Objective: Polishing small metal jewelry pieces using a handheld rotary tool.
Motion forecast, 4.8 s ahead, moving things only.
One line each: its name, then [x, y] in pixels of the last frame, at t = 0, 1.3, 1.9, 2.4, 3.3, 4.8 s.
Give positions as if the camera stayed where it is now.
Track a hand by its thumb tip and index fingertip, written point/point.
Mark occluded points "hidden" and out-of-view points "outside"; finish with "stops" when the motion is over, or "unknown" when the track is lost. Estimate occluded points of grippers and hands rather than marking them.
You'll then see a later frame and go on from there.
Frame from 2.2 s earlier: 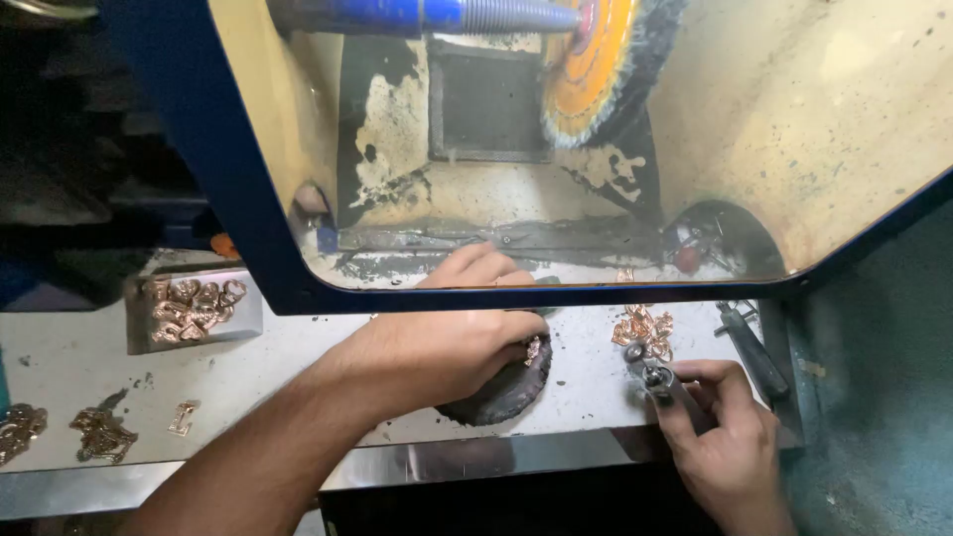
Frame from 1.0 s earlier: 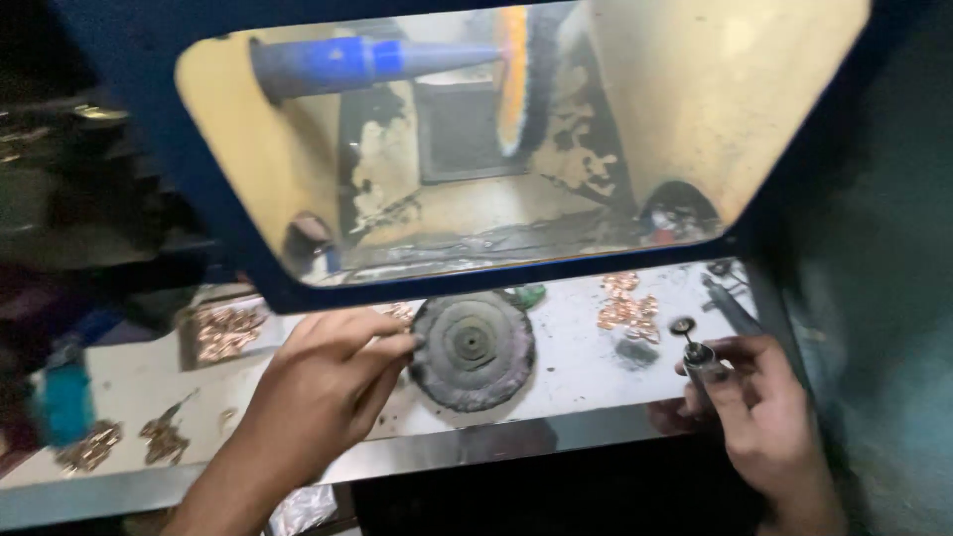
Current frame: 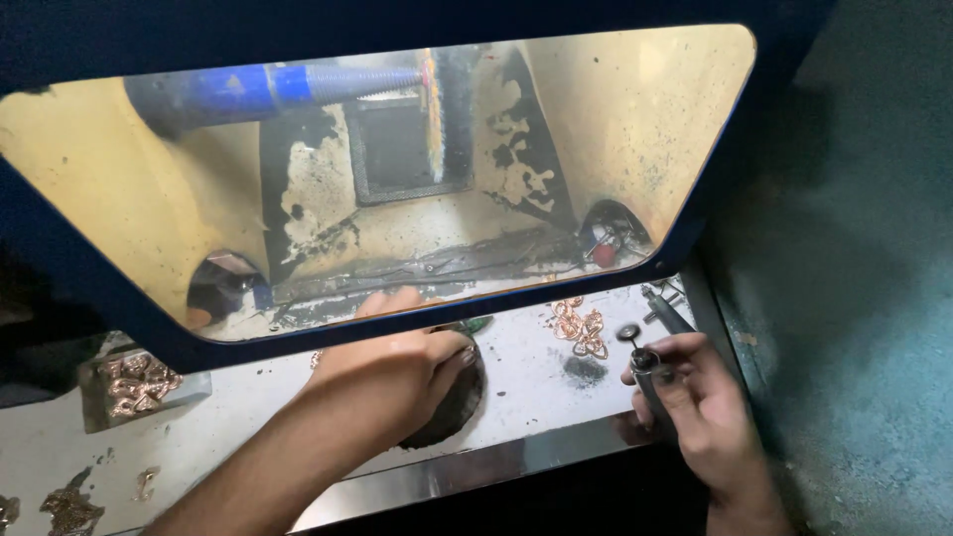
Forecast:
gray handheld rotary tool: [654, 387] [569, 368] [524, 377] [515, 375] stops
small rose-gold pendant: [469, 351] [455, 365] [459, 364] [459, 370] hidden [450, 366]
left hand: [464, 351]/[441, 365] [450, 370]/[433, 370] [447, 350]/[433, 370] [461, 366]/[437, 368] [435, 350]/[440, 382] [429, 338]/[432, 359]
right hand: [657, 372]/[654, 361] [547, 380]/[566, 342] [501, 388]/[520, 350] [491, 384]/[507, 351] [494, 387]/[510, 355] [498, 385]/[508, 352]

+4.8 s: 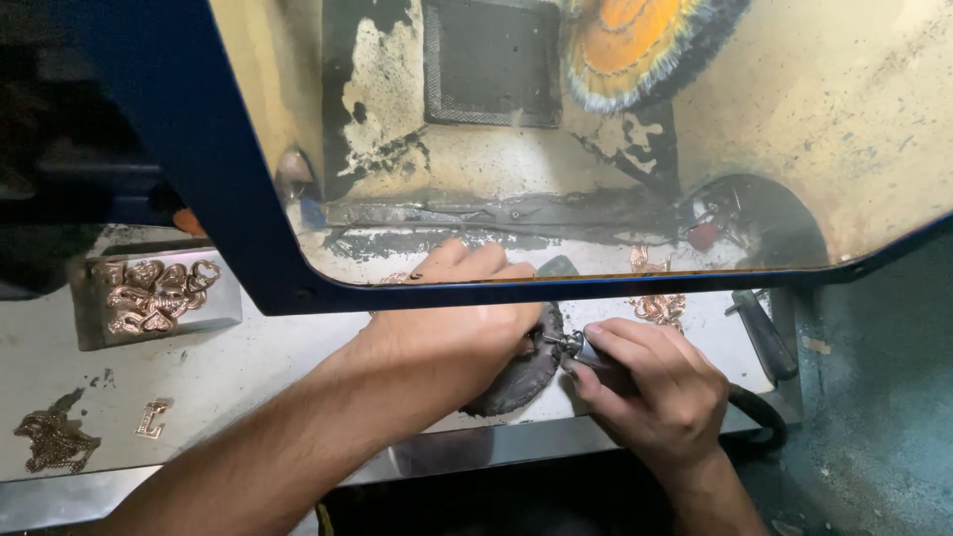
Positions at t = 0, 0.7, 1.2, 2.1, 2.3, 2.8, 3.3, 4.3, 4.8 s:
gray handheld rotary tool: [597, 354] [628, 356] [632, 356] [600, 356] [601, 359] [600, 362] [608, 356] [626, 352] [615, 357]
left hand: [508, 300]/[510, 325] [516, 310]/[512, 338] [532, 320]/[526, 325] [503, 313]/[511, 335] [503, 310]/[507, 335] [507, 327]/[508, 358] [497, 315]/[505, 351] [526, 304]/[514, 319] [524, 315]/[518, 317]
right hand: [575, 363]/[596, 330] [603, 358]/[632, 333] [610, 361]/[634, 334] [573, 364]/[597, 331] [573, 364]/[599, 333] [575, 369]/[597, 340] [582, 362]/[610, 334] [598, 360]/[625, 331] [589, 367]/[615, 336]

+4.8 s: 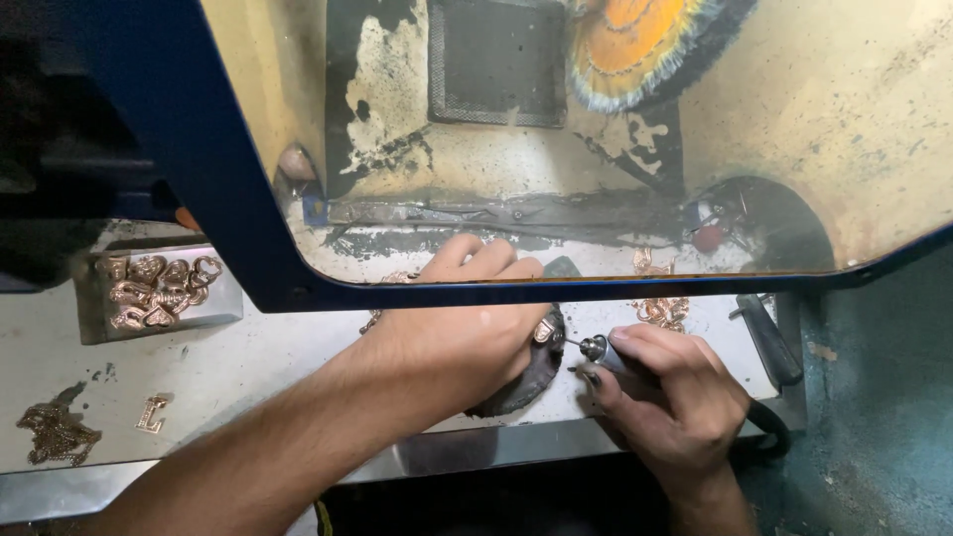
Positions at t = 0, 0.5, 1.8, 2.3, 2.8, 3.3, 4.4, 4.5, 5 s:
gray handheld rotary tool: [619, 360] [602, 356] [605, 358] [665, 365] [710, 370] [712, 373] [739, 371] [733, 371] [735, 382]
small rose-gold pendant: [543, 332] [540, 340] hidden [537, 335] [541, 340] [416, 322] hidden hidden hidden
left hand: [527, 316]/[522, 318] [531, 314]/[517, 320] [525, 332]/[514, 320] [529, 323]/[501, 328] [516, 309]/[498, 337] [430, 337]/[431, 322] [598, 303]/[608, 325] [596, 288]/[603, 323] [554, 320]/[548, 319]
right hand: [593, 370]/[619, 339] [579, 359]/[600, 328] [578, 365]/[605, 332] [639, 363]/[672, 339] [691, 373]/[720, 345] [693, 369]/[718, 341] [758, 360]/[740, 345] [751, 360]/[735, 346] [713, 384]/[747, 355]

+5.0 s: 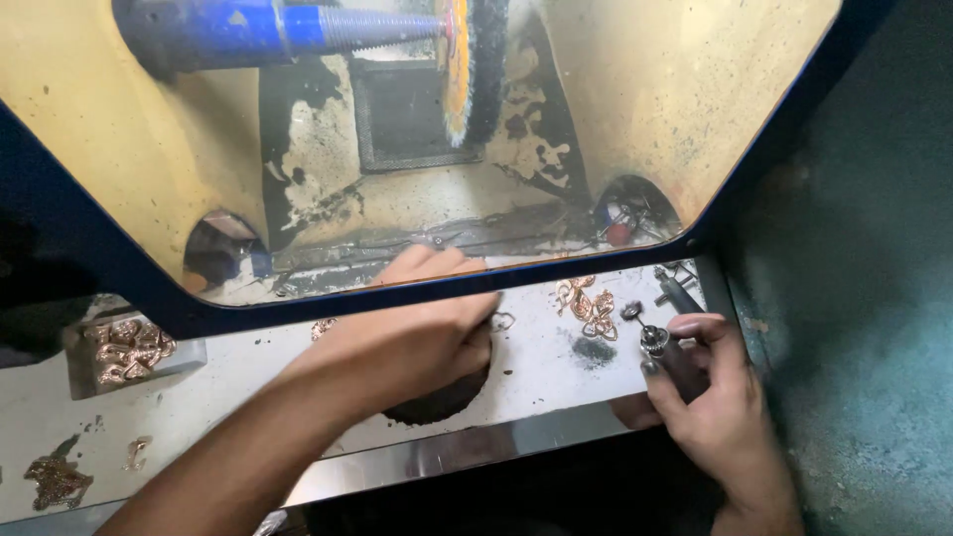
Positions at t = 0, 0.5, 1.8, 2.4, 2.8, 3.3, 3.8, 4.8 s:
gray handheld rotary tool: [672, 362] [559, 327] [536, 350] [535, 347] [535, 348] [534, 348] [544, 336] [538, 343]
open heart-shaped metal pendant: [502, 320] [474, 306] [452, 344] [453, 344] [454, 343] hidden hidden [463, 337]
left hand: [472, 323]/[463, 322] [449, 334]/[441, 347] [427, 322]/[428, 345] [428, 324]/[429, 346] [429, 321]/[439, 331] [425, 317]/[439, 330] [443, 326]/[427, 341] [433, 320]/[439, 340]
right hand: [652, 368]/[679, 335] [542, 338]/[558, 301] [518, 359]/[522, 328] [510, 367]/[529, 321] [512, 369]/[532, 324] [510, 366]/[524, 326] [519, 353]/[545, 314] [519, 353]/[529, 322]

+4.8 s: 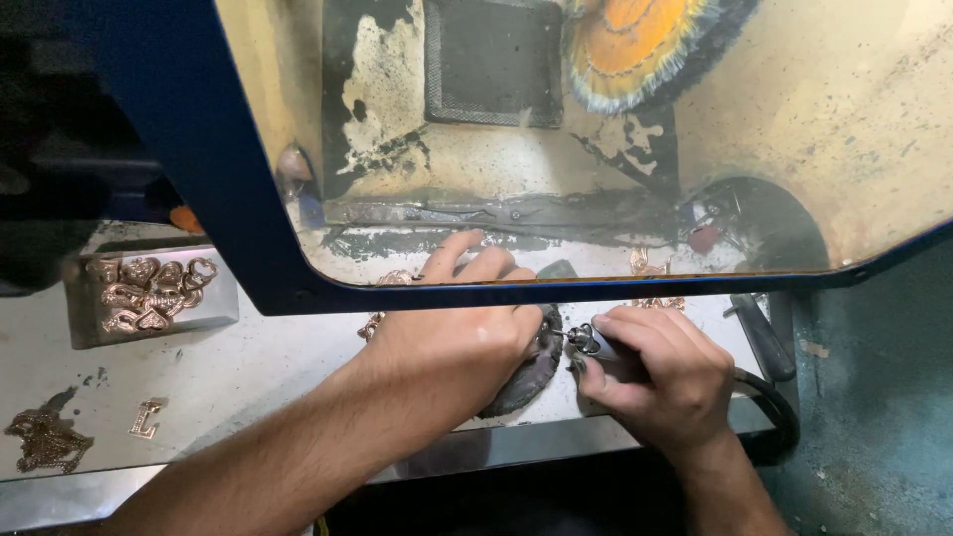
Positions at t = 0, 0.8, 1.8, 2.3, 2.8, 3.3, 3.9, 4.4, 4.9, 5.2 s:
gray handheld rotary tool: [608, 347] [617, 349] [606, 351] [619, 348] [602, 354] [629, 328] [608, 355] [628, 355] [608, 356] [628, 339]
left hand: [506, 311]/[508, 333] [529, 332]/[508, 331] [495, 313]/[500, 336] [533, 337]/[502, 337] [525, 332]/[510, 333] [529, 328]/[517, 341] [504, 317]/[502, 337] [536, 333]/[510, 329] [502, 318]/[503, 340] [520, 327]/[512, 329]
right hand: [584, 354]/[600, 322] [588, 368]/[618, 324] [580, 360]/[599, 328] [589, 366]/[618, 325] [573, 367]/[595, 328] [606, 329]/[624, 304] [579, 367]/[604, 328] [590, 373]/[625, 335] [580, 368]/[604, 330] [590, 349]/[630, 314]

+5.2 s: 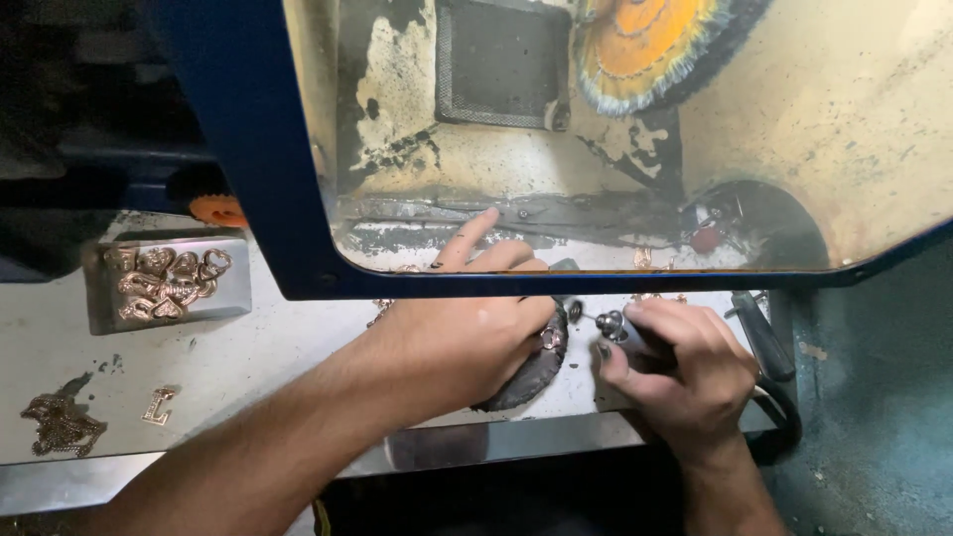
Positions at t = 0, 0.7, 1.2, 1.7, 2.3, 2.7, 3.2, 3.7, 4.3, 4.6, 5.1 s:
gray handheld rotary tool: [636, 335] [625, 354] [615, 352] [620, 355] [637, 348] [620, 350] [613, 351] [613, 353] [695, 381] [699, 385] [671, 384]
left hand: [531, 322]/[523, 323] [532, 337]/[527, 325] [501, 303]/[522, 339] [528, 314]/[529, 359] [519, 312]/[514, 336] [536, 307]/[517, 320] [522, 301]/[526, 328] [509, 297]/[519, 328] [526, 305]/[518, 323] [539, 312]/[534, 322] [540, 335]/[568, 323]
right hand: [598, 345]/[638, 310] [594, 364]/[623, 329] [586, 363]/[609, 325] [591, 362]/[618, 327] [605, 363]/[639, 324] [590, 368]/[621, 326] [584, 369]/[612, 326] [586, 371]/[612, 327] [663, 386]/[706, 359] [670, 388]/[706, 366] [635, 389]/[670, 360]

